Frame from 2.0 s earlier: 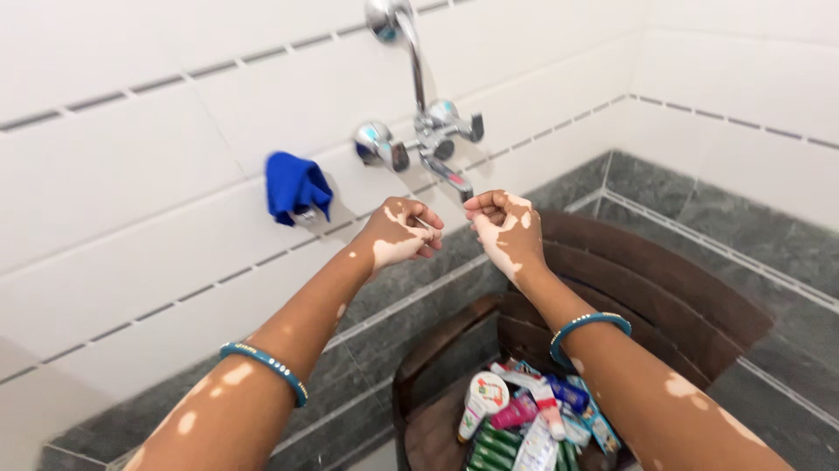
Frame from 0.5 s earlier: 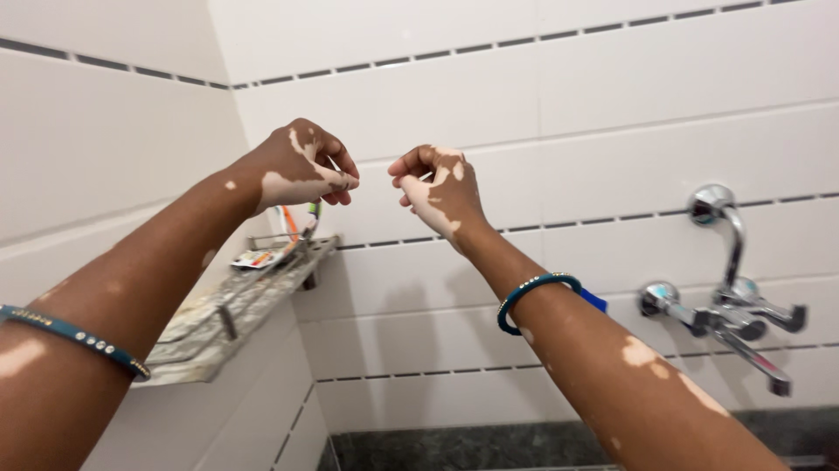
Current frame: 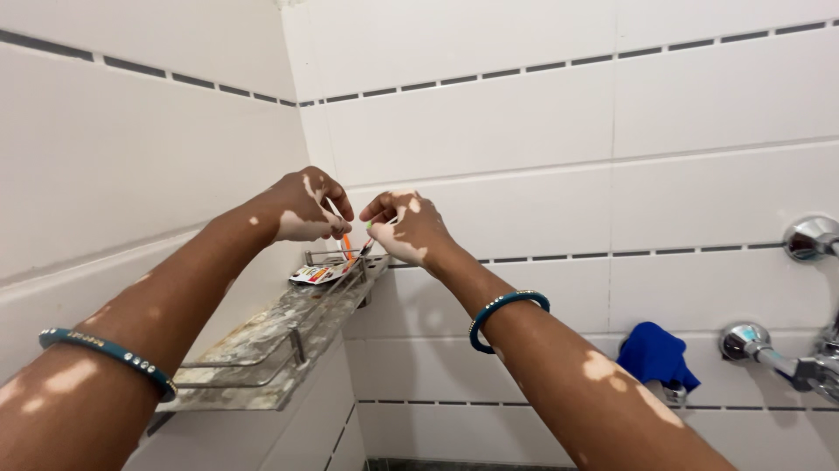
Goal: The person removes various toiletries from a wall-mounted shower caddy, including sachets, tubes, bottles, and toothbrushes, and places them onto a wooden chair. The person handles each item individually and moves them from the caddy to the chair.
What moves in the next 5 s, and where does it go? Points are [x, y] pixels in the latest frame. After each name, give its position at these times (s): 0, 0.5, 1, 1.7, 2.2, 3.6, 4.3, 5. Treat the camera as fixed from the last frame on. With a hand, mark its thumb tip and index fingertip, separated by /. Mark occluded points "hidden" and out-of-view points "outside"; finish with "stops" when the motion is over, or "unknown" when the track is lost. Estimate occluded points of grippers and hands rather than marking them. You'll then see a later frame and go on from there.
silver sachet strip: [316, 273] [316, 273] [302, 264] [302, 236] [407, 277] [814, 316] outside outside
left hand: [347, 227]/[345, 224] [310, 250]/[316, 237] [300, 257]/[308, 245] [330, 228]/[312, 212] [411, 145]/[402, 173] [743, 282]/[747, 277] outside outside
right hand: [370, 227]/[368, 221] [334, 254]/[333, 238] [330, 274]/[332, 260] [323, 178]/[327, 174] [438, 135]/[441, 124] outside/[820, 239] outside outside

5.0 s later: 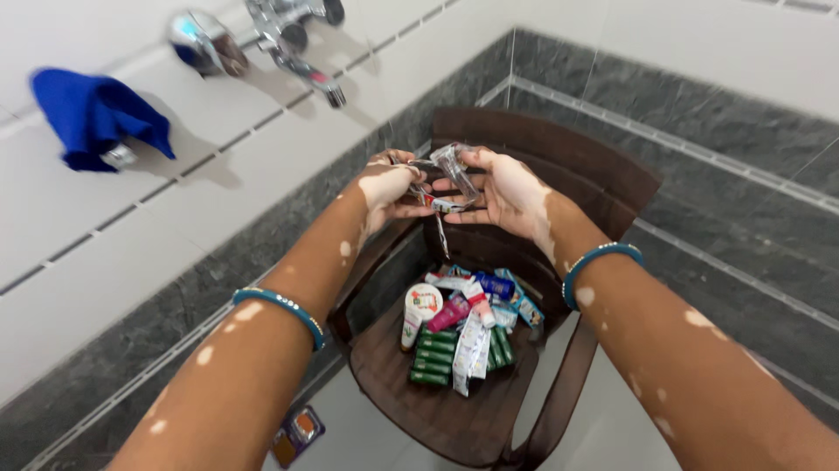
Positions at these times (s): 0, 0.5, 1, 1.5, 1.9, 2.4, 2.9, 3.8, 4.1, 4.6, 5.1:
silver sachet strip: [446, 183] [447, 279] [449, 340] [461, 367] [446, 378] [446, 378] [446, 378] hidden hidden hidden hidden
left hand: [418, 175]/[416, 160] [436, 287]/[438, 275] [442, 351]/[442, 333] [454, 372]/[453, 362] [435, 350]/[433, 348] [406, 286]/[414, 282] [379, 215]/[388, 211] outside unknown
right hand: [468, 151]/[446, 159] [462, 265]/[447, 280] [463, 329]/[456, 333] [475, 367]/[471, 361] [473, 349]/[473, 348] [437, 283]/[432, 279] [417, 204]/[408, 202] outside unknown

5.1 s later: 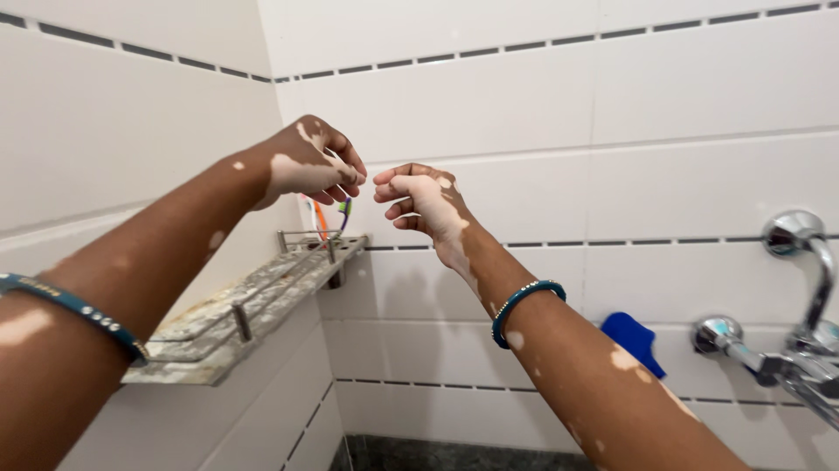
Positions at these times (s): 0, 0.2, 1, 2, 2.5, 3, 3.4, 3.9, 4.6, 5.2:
green and purple toothbrush: [340, 230] [340, 230] [348, 226] [336, 202] [320, 158] [298, 153] [295, 158] [296, 165] [295, 157] [303, 147]
orange toothbrush: [323, 226] [323, 226] [323, 226] [323, 226] [323, 226] [323, 226] [323, 226] [330, 224] [331, 197] [315, 164]
left hand: [357, 174]/[358, 181] [344, 188]/[339, 190] [331, 200]/[330, 195] [315, 196]/[319, 187] [322, 183]/[319, 181] [308, 172]/[306, 179] [300, 177]/[303, 182] [305, 178]/[306, 187] [302, 175]/[304, 181] [310, 167]/[316, 172]
right hand: [392, 187]/[380, 185] [374, 191]/[363, 189] [359, 212]/[371, 190] [337, 176]/[336, 174] [323, 118]/[322, 116] [343, 184]/[343, 180] [343, 212]/[338, 212] [330, 223]/[326, 224] [332, 188]/[332, 183] [322, 154]/[318, 139]

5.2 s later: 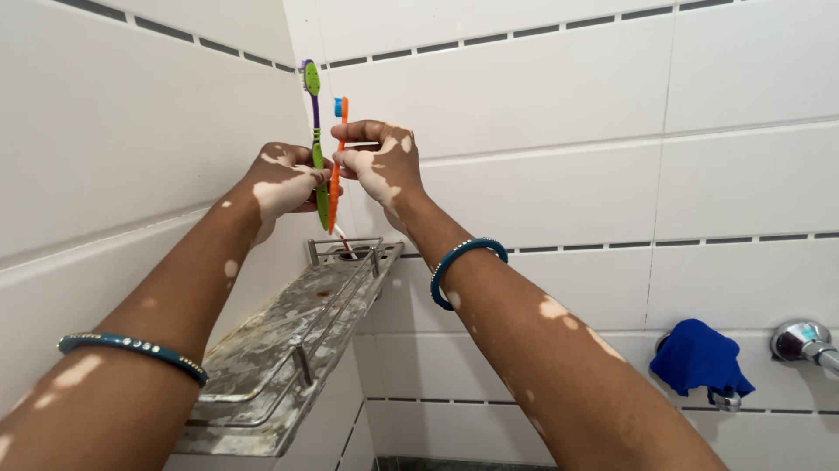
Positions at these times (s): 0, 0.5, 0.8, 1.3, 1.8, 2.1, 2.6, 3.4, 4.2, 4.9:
green and purple toothbrush: [317, 147] [329, 154] [309, 150] [308, 158] [308, 161] [306, 155] [318, 137] [531, 117] outside outside
orange toothbrush: [337, 166] [340, 170] [319, 164] [310, 169] [310, 173] [308, 169] [325, 149] [586, 140] outside outside
white and red toothbrush: [347, 246] [347, 246] [347, 246] [347, 246] [318, 237] [315, 213] [344, 145] [676, 139] outside outside
left hand: [326, 169]/[334, 175] [337, 177]/[344, 182] [320, 173]/[326, 177] [314, 179]/[317, 181] [314, 182]/[319, 182] [315, 178]/[319, 180] [326, 165]/[329, 166] [540, 154]/[531, 153] outside outside
right hand: [341, 153]/[335, 136] [352, 152]/[345, 133] [365, 177]/[357, 169] [326, 223]/[331, 243] [325, 229]/[351, 253] [331, 204]/[342, 216] [356, 143]/[347, 143] [556, 120]/[547, 110] outside outside

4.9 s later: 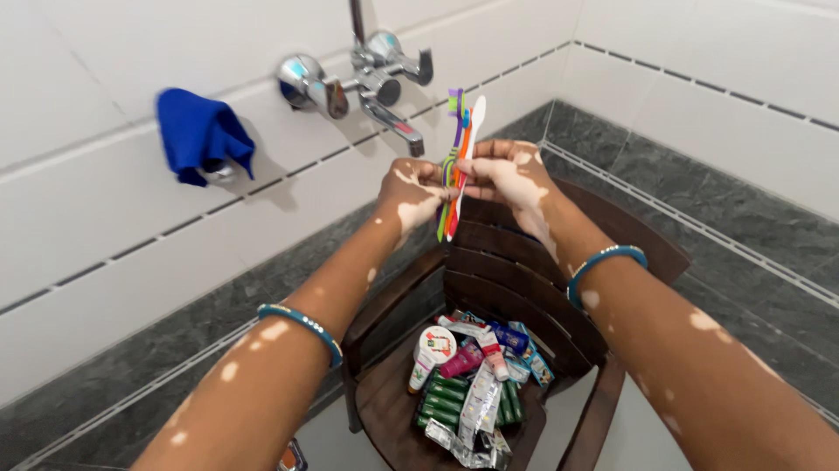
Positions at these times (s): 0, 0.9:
green and purple toothbrush: [448, 164] [466, 352]
orange toothbrush: [458, 170] [471, 355]
white and red toothbrush: [465, 169] [476, 351]
left hand: [457, 191]/[452, 185] [469, 364]/[465, 357]
right hand: [464, 163]/[463, 158] [473, 341]/[474, 342]

